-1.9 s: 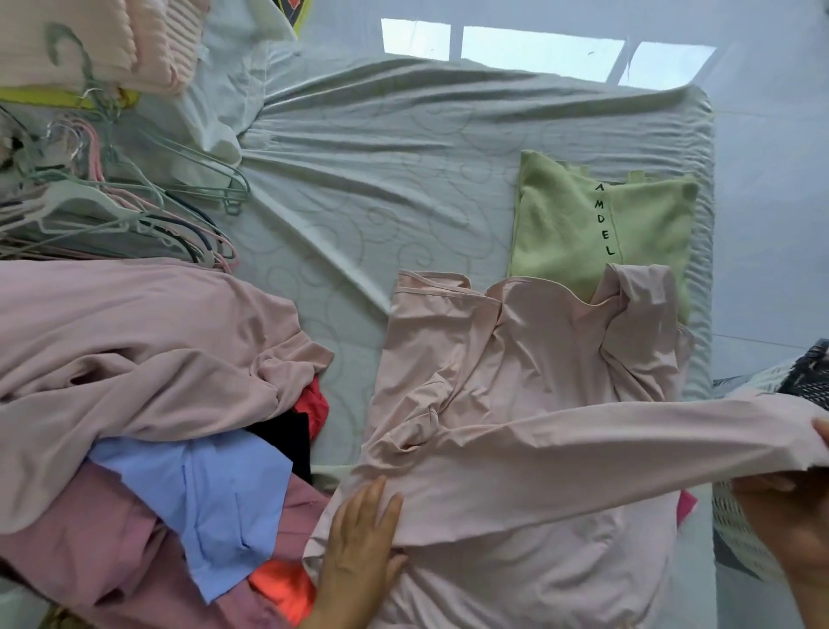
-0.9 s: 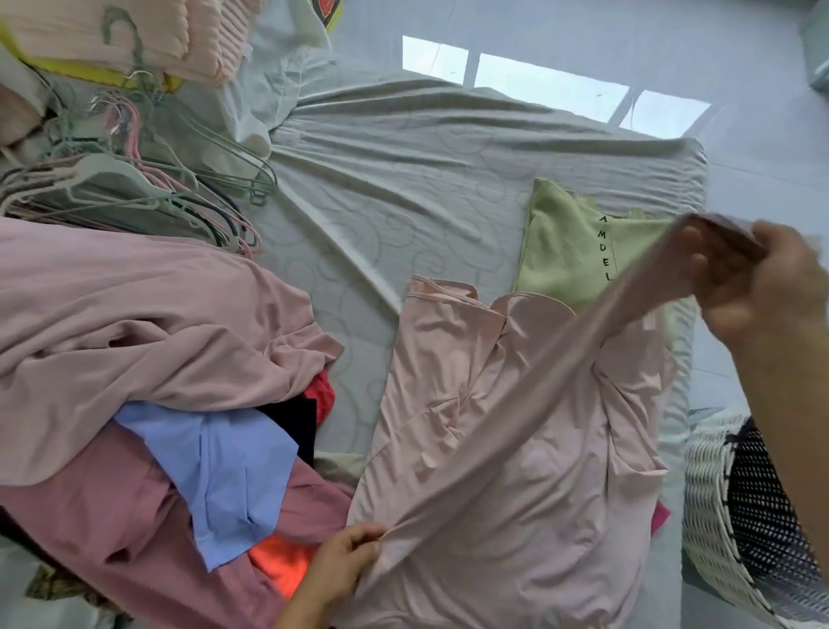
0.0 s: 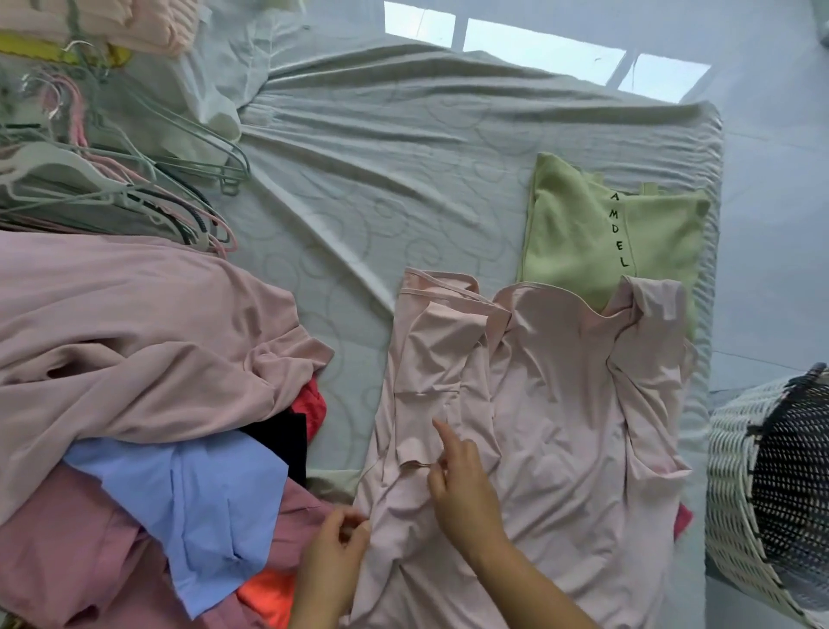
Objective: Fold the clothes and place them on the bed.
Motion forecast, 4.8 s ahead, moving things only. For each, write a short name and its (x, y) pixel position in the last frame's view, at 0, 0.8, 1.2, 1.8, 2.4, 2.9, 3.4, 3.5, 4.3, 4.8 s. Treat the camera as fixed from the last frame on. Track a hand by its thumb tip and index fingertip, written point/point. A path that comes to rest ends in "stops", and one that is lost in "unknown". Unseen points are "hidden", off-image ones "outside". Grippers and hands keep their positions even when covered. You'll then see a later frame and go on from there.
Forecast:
pale pink hooded zip jacket: (531, 460) (519, 440) (525, 438) (528, 445) (498, 463) (466, 477) (469, 471) (476, 469) (473, 455) (472, 458)
left hand: (380, 520)/(372, 517) (432, 327)/(425, 329) (423, 321)/(417, 310) (485, 420)/(491, 408) (493, 349)/(501, 342) (270, 384)/(250, 375) (486, 483)/(464, 446) (473, 483)/(460, 452) (437, 440)/(421, 444) (454, 365)/(438, 324)
right hand: (436, 463)/(431, 423) (473, 319)/(479, 321) (488, 323)/(495, 315) (652, 430)/(668, 431) (534, 518)/(551, 463) (480, 591)/(474, 589) (507, 442)/(517, 441) (519, 429)/(524, 431) (547, 321)/(543, 304) (540, 368)/(529, 344)

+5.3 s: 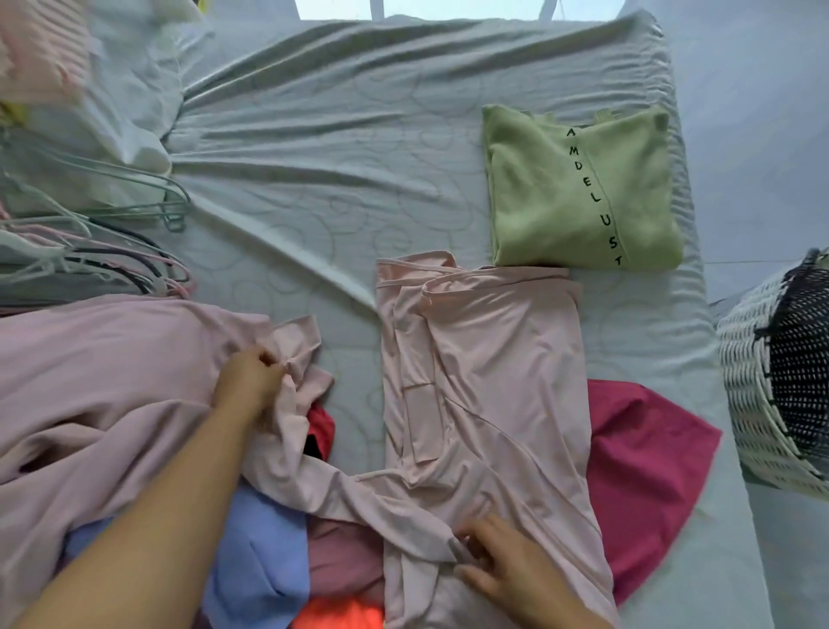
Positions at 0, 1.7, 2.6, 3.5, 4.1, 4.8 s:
pale pink hooded zip jacket: (486, 454) outside (494, 444) (492, 495) (498, 519) (502, 544)
left hand: (280, 366)/(275, 376) (460, 122)/(435, 88) (498, 420)/(515, 384) outside/(387, 608) outside (408, 604)/(426, 608)
right hand: (458, 567)/(450, 535) (511, 497)/(491, 494) (559, 439)/(548, 443) (590, 611)/(615, 596) outside (597, 578)/(582, 572)

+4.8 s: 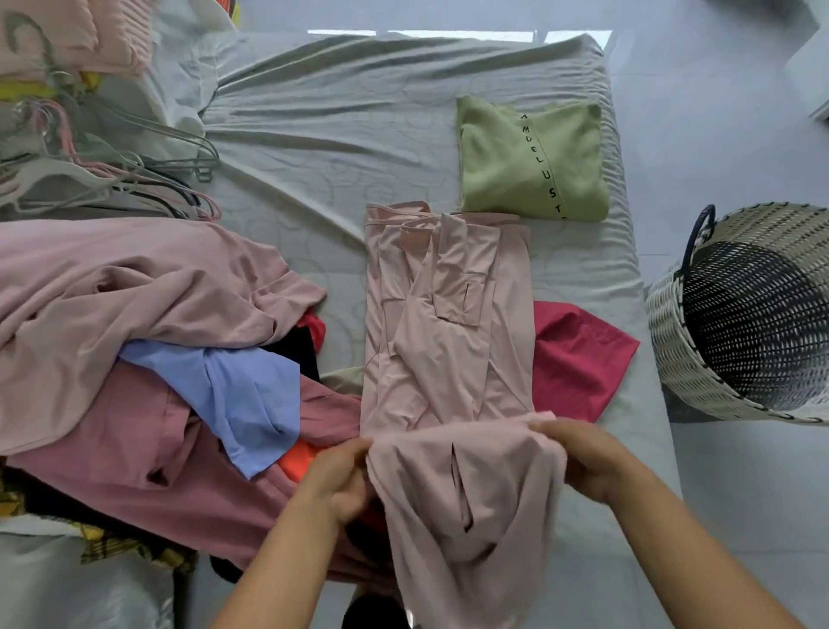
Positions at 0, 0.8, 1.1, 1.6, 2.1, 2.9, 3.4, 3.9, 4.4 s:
pale pink hooded zip jacket: (453, 396) (452, 357) (453, 331) (454, 328) (451, 339) (451, 339) (451, 294) stops
left hand: (377, 438)/(391, 436) (402, 444)/(403, 432) (401, 379)/(395, 373) (418, 371)/(391, 363) (403, 391)/(383, 383) (395, 366)/(373, 372) (393, 298)/(388, 288) (375, 337)/(375, 267) (400, 248)/(373, 235)
right hand: (527, 422)/(517, 422) (506, 414)/(506, 396) (518, 367)/(503, 350) (502, 346)/(519, 355) (505, 378)/(527, 394) (509, 368)/(528, 387) (521, 309)/(528, 301) (505, 303)/(530, 268) (514, 261)/(521, 266)

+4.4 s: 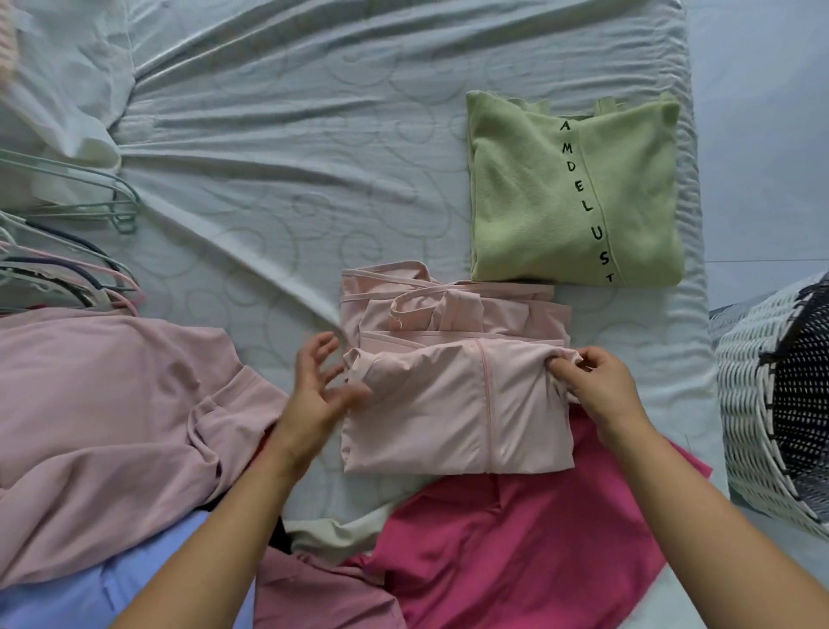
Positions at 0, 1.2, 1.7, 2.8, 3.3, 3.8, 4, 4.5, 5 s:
pale pink hooded zip jacket: (457, 376) (450, 350) (567, 206) (577, 208) stops
pink sweatshirt with QZLOONG lettering: (110, 428) (110, 428) (110, 428) (110, 428) (110, 428) (49, 464) (10, 460) outside outside
left hand: (380, 385)/(347, 339) (367, 317)/(363, 318) (478, 140)/(481, 136) (456, 345)/(446, 291) (120, 447)/(160, 414) outside outside unknown
right hand: (544, 360)/(554, 368) (529, 309)/(508, 325) (724, 150)/(708, 126) (667, 249)/(679, 230) (354, 444)/(343, 437) outside outside outside unknown

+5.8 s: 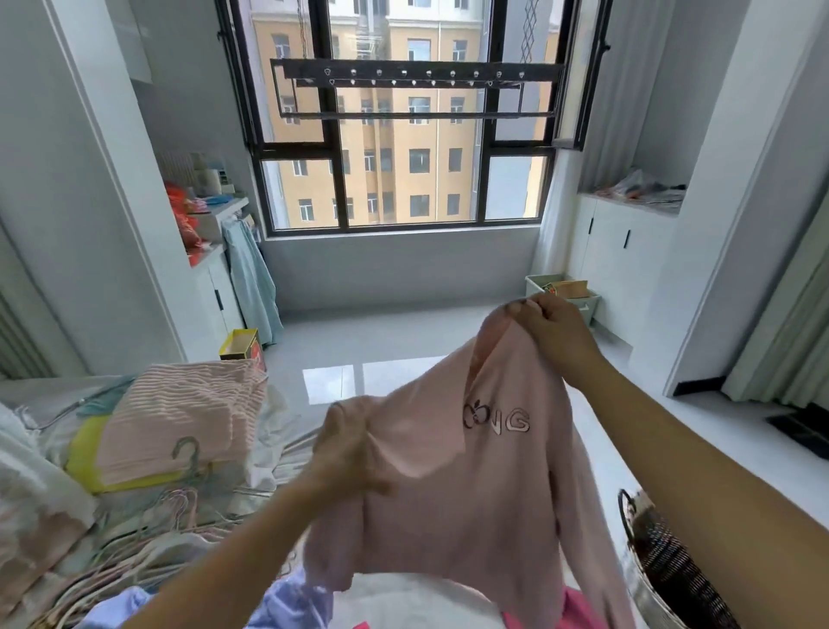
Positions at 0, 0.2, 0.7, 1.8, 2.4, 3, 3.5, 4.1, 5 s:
pink sweatshirt with QZLOONG lettering: (466, 473) (490, 473) (512, 449) (457, 461) (463, 519) (497, 460) outside outside outside
left hand: (400, 476)/(374, 419) (423, 462)/(429, 457) (523, 461)/(499, 433) (381, 343)/(386, 351) (387, 375)/(387, 383) (423, 424)/(423, 429) outside (425, 611)/(429, 616) (406, 531)/(393, 531)
right hand: (510, 301)/(511, 314) (523, 289)/(521, 300) (550, 272)/(547, 287) (611, 362)/(631, 376) (601, 374)/(608, 383) (627, 393)/(625, 416) outside outside (539, 550)/(547, 533)

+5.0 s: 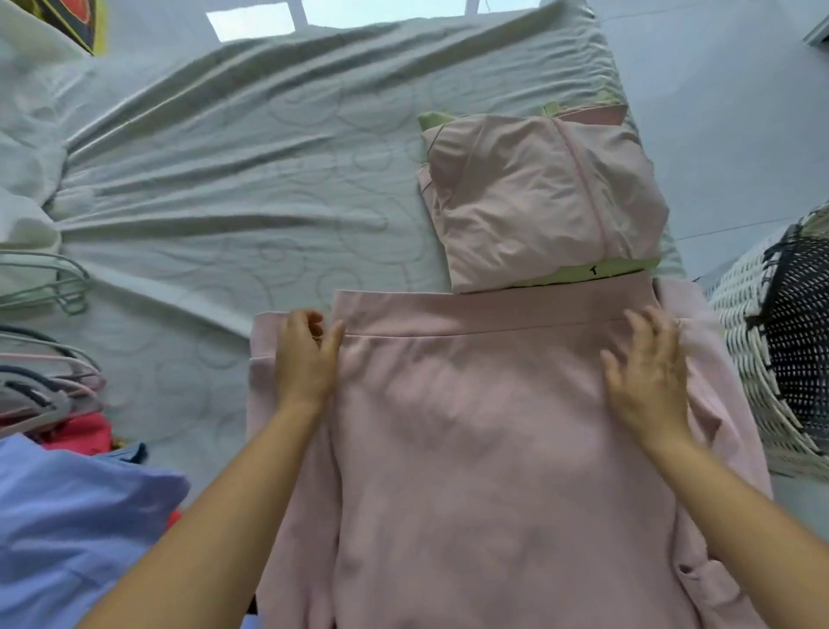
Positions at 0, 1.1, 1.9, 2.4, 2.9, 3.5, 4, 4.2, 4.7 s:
pink sweatshirt with QZLOONG lettering: (499, 473) (575, 613) (561, 610) (584, 607) outside outside outside (591, 585) (605, 595)
left hand: (334, 326)/(310, 323) outside (406, 621)/outside (387, 434)/(371, 409) outside outside outside outside outside
right hand: (598, 355)/(620, 322) (736, 567)/(660, 540) (688, 511)/(696, 531) (756, 541)/(784, 566) outside outside (547, 360)/(546, 330) (536, 499)/(539, 484) (524, 620)/outside

